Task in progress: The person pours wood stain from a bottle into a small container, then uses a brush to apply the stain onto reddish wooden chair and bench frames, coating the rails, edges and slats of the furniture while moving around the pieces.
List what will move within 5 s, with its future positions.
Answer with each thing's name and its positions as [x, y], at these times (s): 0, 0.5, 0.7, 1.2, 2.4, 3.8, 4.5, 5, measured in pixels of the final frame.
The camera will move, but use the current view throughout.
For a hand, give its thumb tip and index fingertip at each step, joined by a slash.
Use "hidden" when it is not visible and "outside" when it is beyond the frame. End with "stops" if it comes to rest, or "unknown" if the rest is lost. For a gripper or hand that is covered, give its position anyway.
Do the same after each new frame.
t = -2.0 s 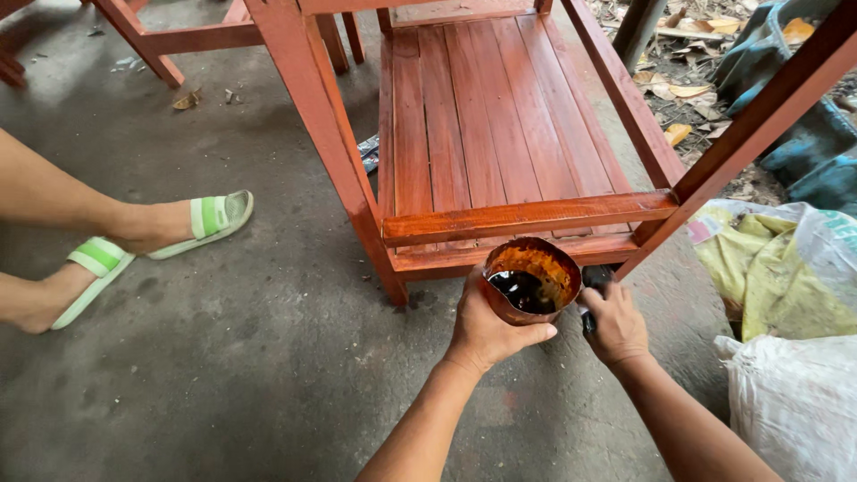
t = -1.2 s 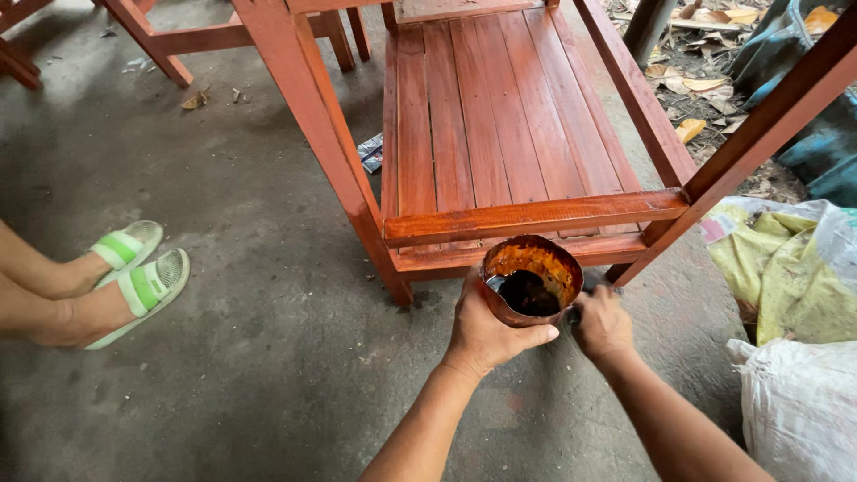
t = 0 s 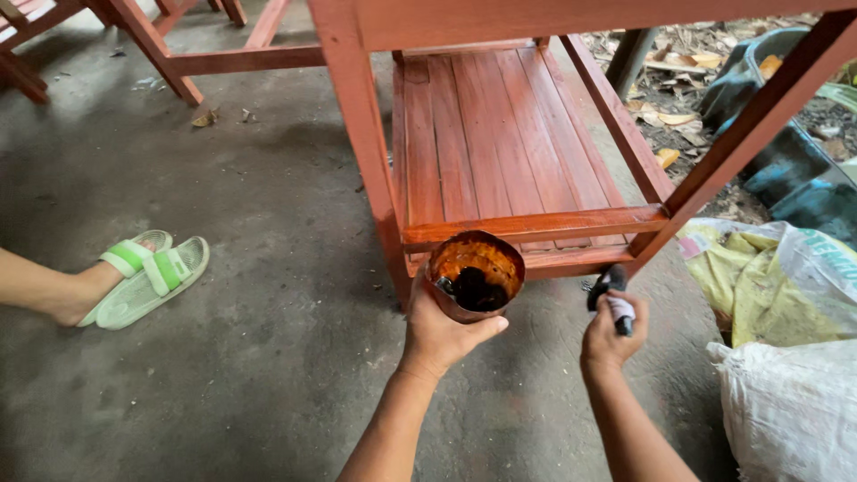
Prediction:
cut plastic stain container: [474, 276] [406, 264] [395, 261] [410, 252] [350, 249] [403, 247] [446, 242] [386, 238]
black paintbrush with wrapped handle: [615, 299] [454, 320] [425, 334] [559, 302] [468, 282] [622, 266] [680, 175] [683, 156]
left hand: [507, 315]/[458, 258] [449, 291]/[395, 240] [437, 287]/[381, 240] [455, 280]/[399, 231] [403, 262]/[333, 219] [458, 264]/[390, 212] [510, 262]/[428, 192] [453, 249]/[366, 190]
right hand: [604, 275]/[616, 273] [438, 303]/[444, 296] [404, 320]/[408, 313] [546, 292]/[549, 281] [451, 265]/[459, 262] [609, 262]/[608, 248] [664, 174]/[660, 158] [655, 178]/[653, 160]

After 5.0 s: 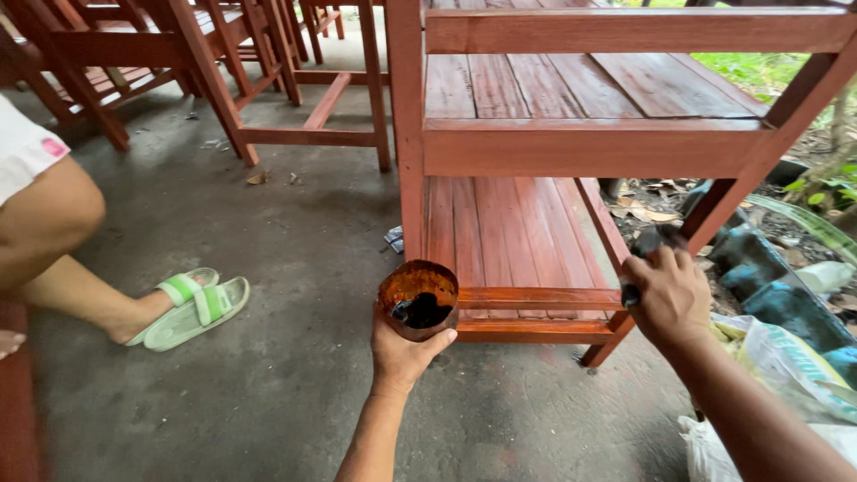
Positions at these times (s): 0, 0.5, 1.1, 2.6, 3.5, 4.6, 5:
cut plastic stain container: [418, 300] [369, 304] [352, 300] [337, 263] [371, 240] [458, 223] [448, 222]
black paintbrush with wrapped handle: [644, 261] [571, 303] [428, 344] [420, 344] [450, 213] [575, 149] [507, 102]
left hand: [466, 313]/[407, 263] [415, 316]/[353, 269] [400, 313]/[336, 267] [383, 275]/[319, 236] [421, 252]/[352, 206] [506, 245]/[448, 174] [492, 247]/[438, 178]
right hand: [625, 275]/[622, 261] [558, 280]/[574, 273] [423, 347]/[413, 345] [411, 354]/[400, 348] [458, 223]/[449, 214] [571, 161]/[597, 134] [507, 110]/[538, 90]

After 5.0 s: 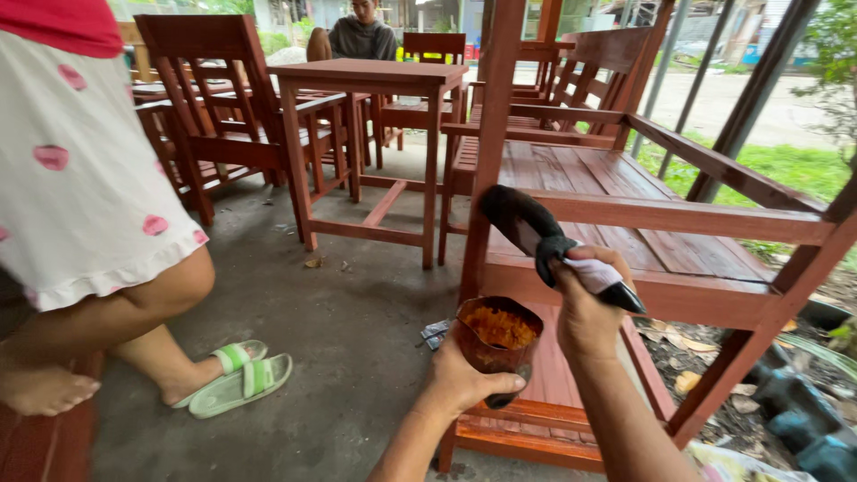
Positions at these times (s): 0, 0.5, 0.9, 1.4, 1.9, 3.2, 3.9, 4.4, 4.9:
cut plastic stain container: [498, 343] [525, 334] [526, 334] [461, 334] [442, 328] [465, 338] [424, 338] [436, 334] [491, 342]
black paintbrush with wrapped handle: [556, 252] [835, 293] [807, 303] [535, 270] [549, 312] [707, 357] [509, 344] [520, 361] [740, 380]
left hand: [537, 372]/[491, 302] [557, 368]/[518, 300] [556, 369]/[513, 303] [492, 366]/[453, 301] [478, 357]/[435, 297] [495, 373]/[457, 314] [456, 367]/[412, 315] [468, 363]/[424, 311] [520, 376]/[480, 319]
right hand: [555, 258]/[582, 247] [825, 288]/outside [791, 302]/[837, 311] [528, 283]/[540, 281] [545, 324]/[560, 314] [688, 342]/[707, 354] [494, 346]/[506, 347] [510, 365]/[520, 361] [732, 367]/[752, 375]

